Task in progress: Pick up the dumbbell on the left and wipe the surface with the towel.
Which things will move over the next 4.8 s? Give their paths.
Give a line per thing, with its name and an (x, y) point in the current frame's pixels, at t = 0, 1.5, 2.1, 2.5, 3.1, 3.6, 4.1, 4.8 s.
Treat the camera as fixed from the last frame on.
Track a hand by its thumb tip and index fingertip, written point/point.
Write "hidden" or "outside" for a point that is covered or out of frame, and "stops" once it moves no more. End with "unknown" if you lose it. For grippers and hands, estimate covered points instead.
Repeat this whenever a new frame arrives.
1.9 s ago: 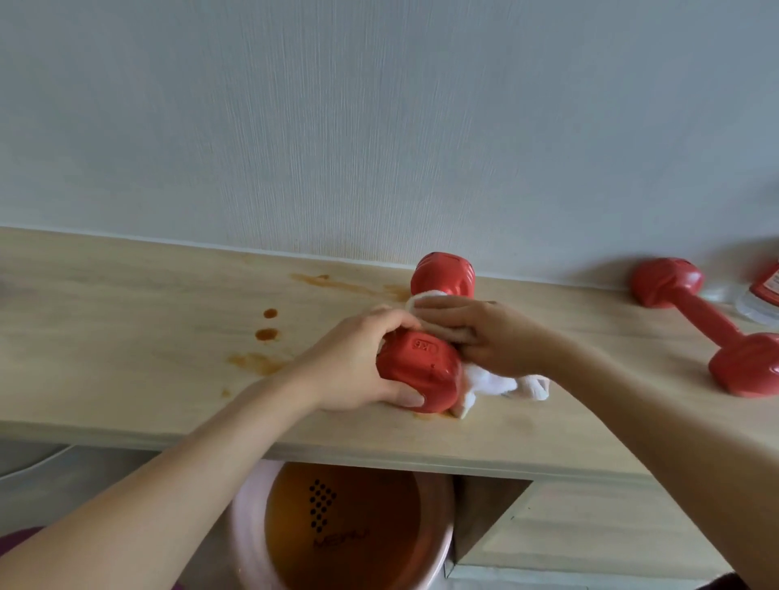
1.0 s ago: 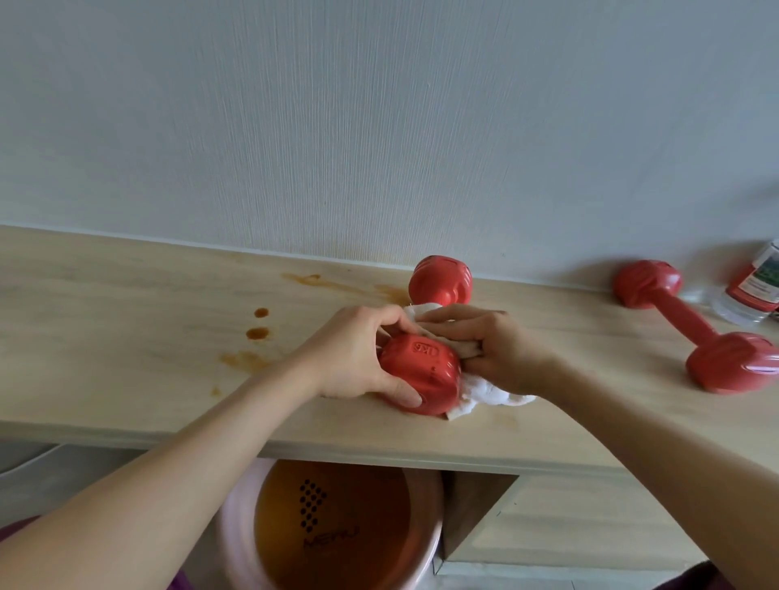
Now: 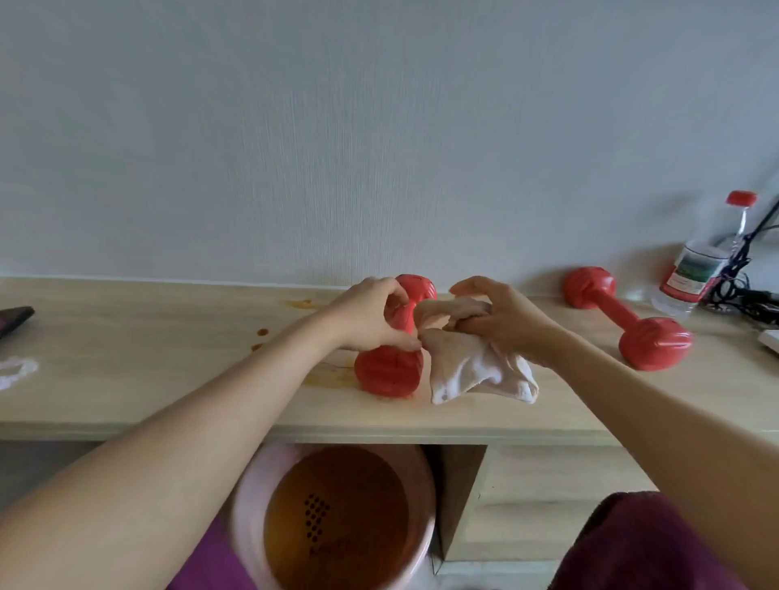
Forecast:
red dumbbell: (399, 335) (399, 335) (399, 335) (399, 335) (398, 335) (401, 315) (418, 297) (413, 299)
white towel: (472, 356) (498, 319) (508, 330) (495, 323) (471, 326) (496, 311) (481, 274) (451, 248)
left hand: (421, 350)/(409, 305) (525, 243)/(540, 245) (510, 286)/(496, 271) (488, 293)/(484, 291) (426, 311)/(417, 329) (429, 295)/(425, 294) (440, 268)/(440, 273) (431, 265)/(425, 278)
right hand: (460, 324)/(450, 294) (514, 273)/(469, 300) (524, 276)/(492, 294) (507, 274)/(486, 288) (470, 287)/(477, 288) (505, 275)/(510, 277) (487, 227)/(491, 237) (442, 235)/(442, 202)

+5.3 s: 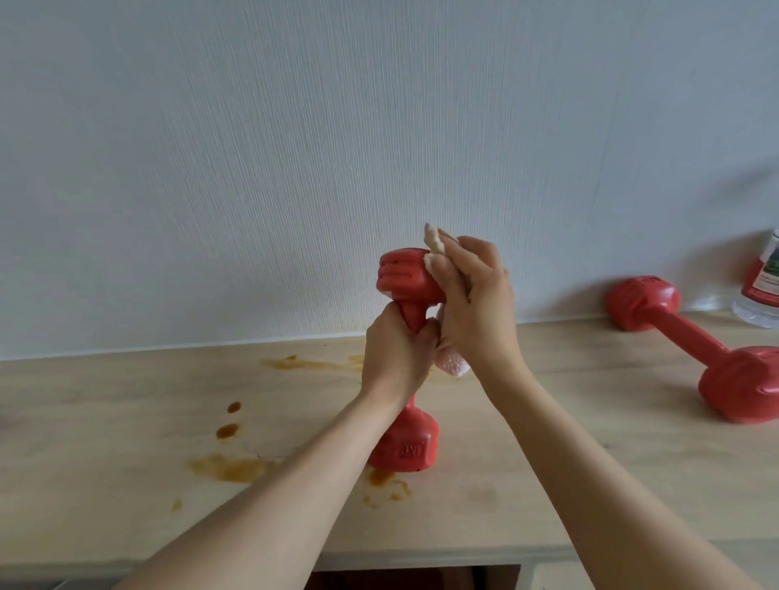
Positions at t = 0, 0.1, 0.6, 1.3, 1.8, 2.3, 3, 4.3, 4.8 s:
red dumbbell: (407, 359) (409, 359) (413, 360) (412, 360) (404, 362) (384, 364) stops
white towel: (446, 310) (454, 317) (463, 320) (471, 293) (455, 326) (425, 319) (430, 321) (419, 274) (432, 295)
left hand: (428, 319)/(423, 334) (431, 321)/(423, 334) (438, 319)/(428, 330) (438, 322)/(435, 330) (428, 327)/(427, 337) (407, 329)/(410, 341) (407, 328)/(409, 338) (411, 328)/(411, 338) (414, 328)/(415, 339)
right hand: (434, 256)/(427, 231) (449, 246)/(440, 230) (461, 244)/(445, 244) (459, 255)/(453, 244) (458, 269)/(453, 247) (422, 273)/(419, 260) (420, 270)/(417, 270) (413, 265)/(403, 244) (419, 271)/(406, 245)

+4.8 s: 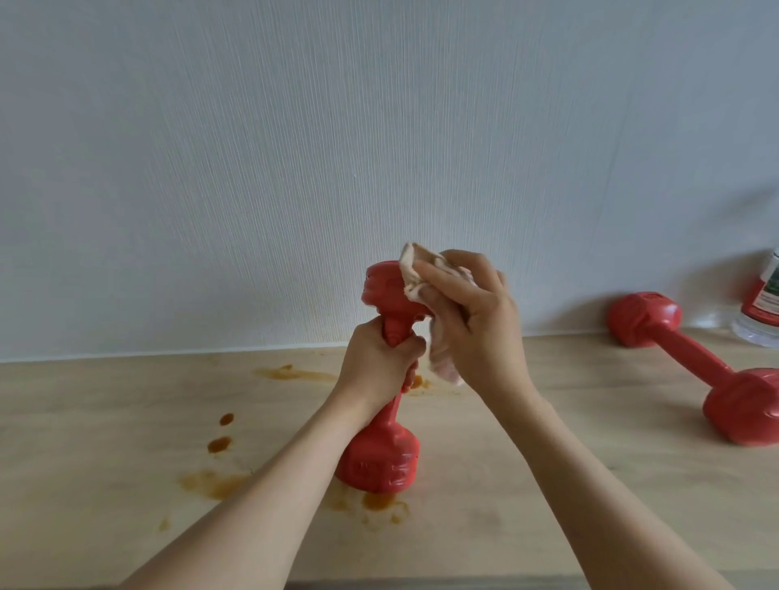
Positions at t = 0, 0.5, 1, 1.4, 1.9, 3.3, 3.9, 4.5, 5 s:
white towel: (438, 310) (442, 324) (436, 325) (422, 297) (421, 303) (436, 333) (435, 346) (433, 340) (436, 337)
left hand: (417, 342)/(418, 354) (413, 344)/(414, 350) (414, 347)/(411, 354) (407, 342)/(405, 353) (408, 340)/(403, 349) (412, 328)/(406, 342) (410, 327)/(407, 339) (406, 328)/(402, 342) (407, 330)/(402, 348)
right hand: (425, 285)/(412, 257) (432, 290)/(426, 257) (434, 296)/(427, 265) (411, 300)/(395, 268) (412, 305)/(407, 265) (432, 283)/(424, 254) (443, 293)/(427, 276) (432, 292)/(424, 262) (434, 302)/(425, 268)

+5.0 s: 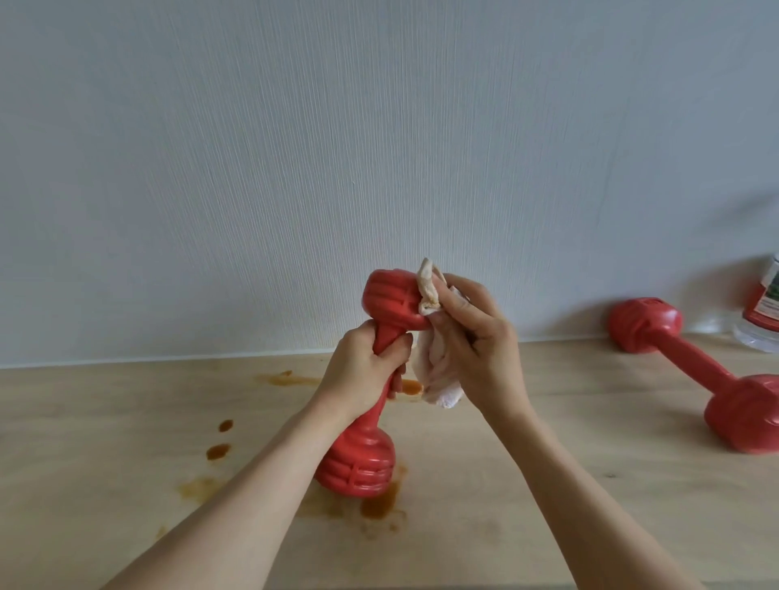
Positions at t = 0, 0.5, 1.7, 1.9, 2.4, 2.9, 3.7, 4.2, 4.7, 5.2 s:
red dumbbell: (379, 382) (377, 383) (361, 387) (354, 384) (355, 383) (356, 383) (353, 386) (363, 385) (359, 386) (354, 386)
white towel: (435, 343) (433, 359) (405, 351) (386, 332) (389, 332) (407, 350) (393, 340) (420, 332) (416, 354) (414, 351)
left hand: (405, 336)/(401, 354) (406, 337)/(399, 350) (378, 330)/(380, 346) (368, 323)/(373, 345) (370, 325)/(374, 347) (399, 344)/(379, 335) (376, 339)/(376, 345) (390, 343)/(387, 348) (385, 346)/(382, 350) (381, 344)/(377, 351)
right hand: (432, 309)/(423, 275) (439, 308)/(425, 286) (414, 301)/(406, 268) (385, 310)/(382, 270) (387, 308)/(384, 270) (421, 301)/(402, 285) (395, 302)/(387, 267) (413, 290)/(398, 266) (423, 302)/(408, 282) (415, 311)/(405, 280)

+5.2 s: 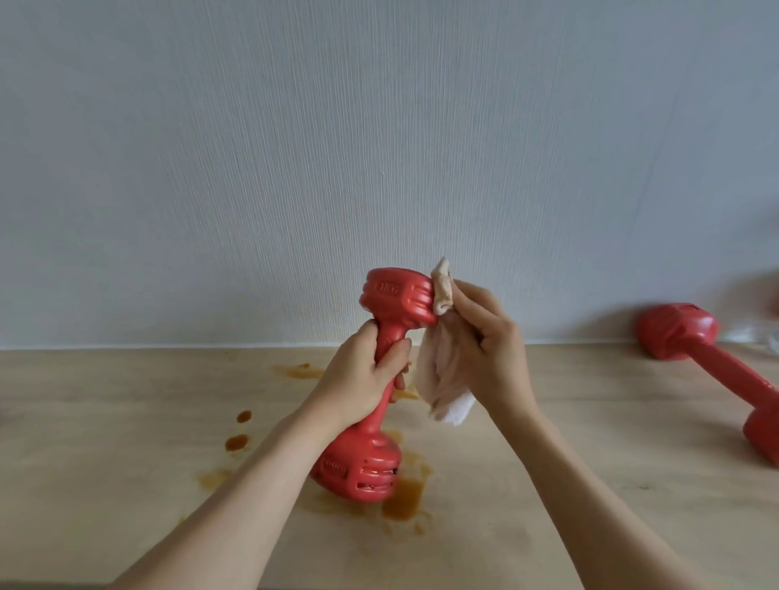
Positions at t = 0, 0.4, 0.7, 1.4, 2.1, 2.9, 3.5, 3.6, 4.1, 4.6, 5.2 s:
red dumbbell: (380, 383) (379, 382) (373, 380) (364, 377) (381, 383) (384, 388) (386, 391) (394, 393) (402, 393) stops
white towel: (443, 349) (431, 355) (419, 340) (409, 325) (430, 350) (461, 353) (484, 344) (491, 355) (514, 346) (501, 324) (495, 375)
left hand: (408, 341)/(404, 347) (405, 339)/(403, 345) (394, 329)/(398, 341) (391, 323)/(393, 331) (409, 331)/(408, 343) (415, 343)/(412, 357) (423, 345)/(416, 358) (431, 352)/(424, 360) (440, 355)/(436, 356) (441, 353)/(437, 354) (447, 353)/(442, 346)
right hand: (445, 308)/(436, 276) (440, 305)/(429, 279) (421, 306)/(415, 267) (410, 305)/(407, 260) (448, 291)/(421, 287) (460, 281)/(452, 309) (426, 264)/(400, 267) (437, 268)/(431, 299) (431, 255)/(447, 287) (397, 254)/(394, 282) (464, 272)/(445, 302)

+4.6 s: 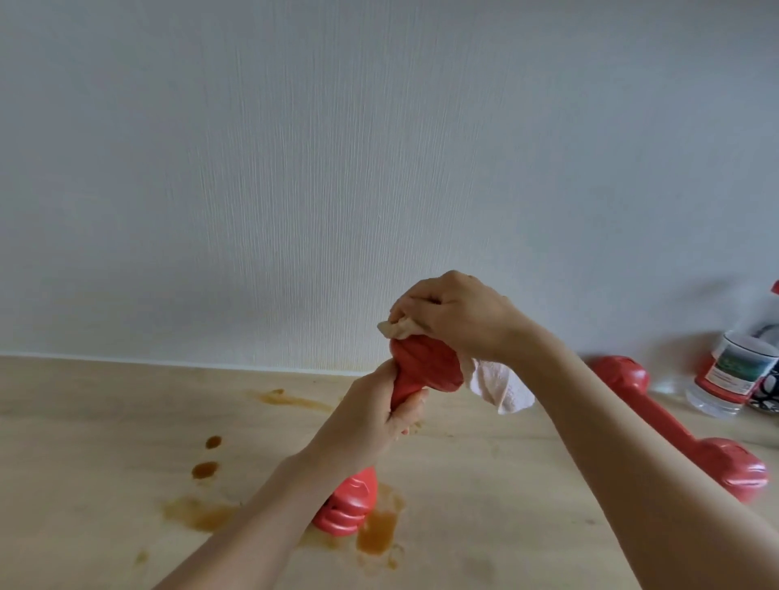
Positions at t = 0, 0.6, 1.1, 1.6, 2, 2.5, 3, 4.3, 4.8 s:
red dumbbell: (388, 426) (391, 427) (368, 410) (374, 418) (382, 427) (389, 432) (394, 434) (395, 446) (397, 447)
white towel: (484, 369) (472, 413) (473, 453) (415, 347) (410, 340) (441, 390) (445, 359) (423, 381) (422, 379)
left hand: (426, 390)/(422, 390) (431, 390)/(427, 384) (398, 361)/(388, 371) (403, 377)/(401, 376) (412, 387)/(409, 387) (423, 387)/(422, 399) (422, 395)/(421, 399) (424, 417)/(432, 420) (427, 419)/(434, 423)
right hand: (397, 297)/(390, 321) (449, 316)/(431, 342) (451, 348)/(429, 384) (411, 349)/(412, 307) (397, 342)/(394, 302) (457, 336)/(427, 333) (429, 303)/(440, 310) (423, 374)/(413, 338) (413, 374)/(404, 336)

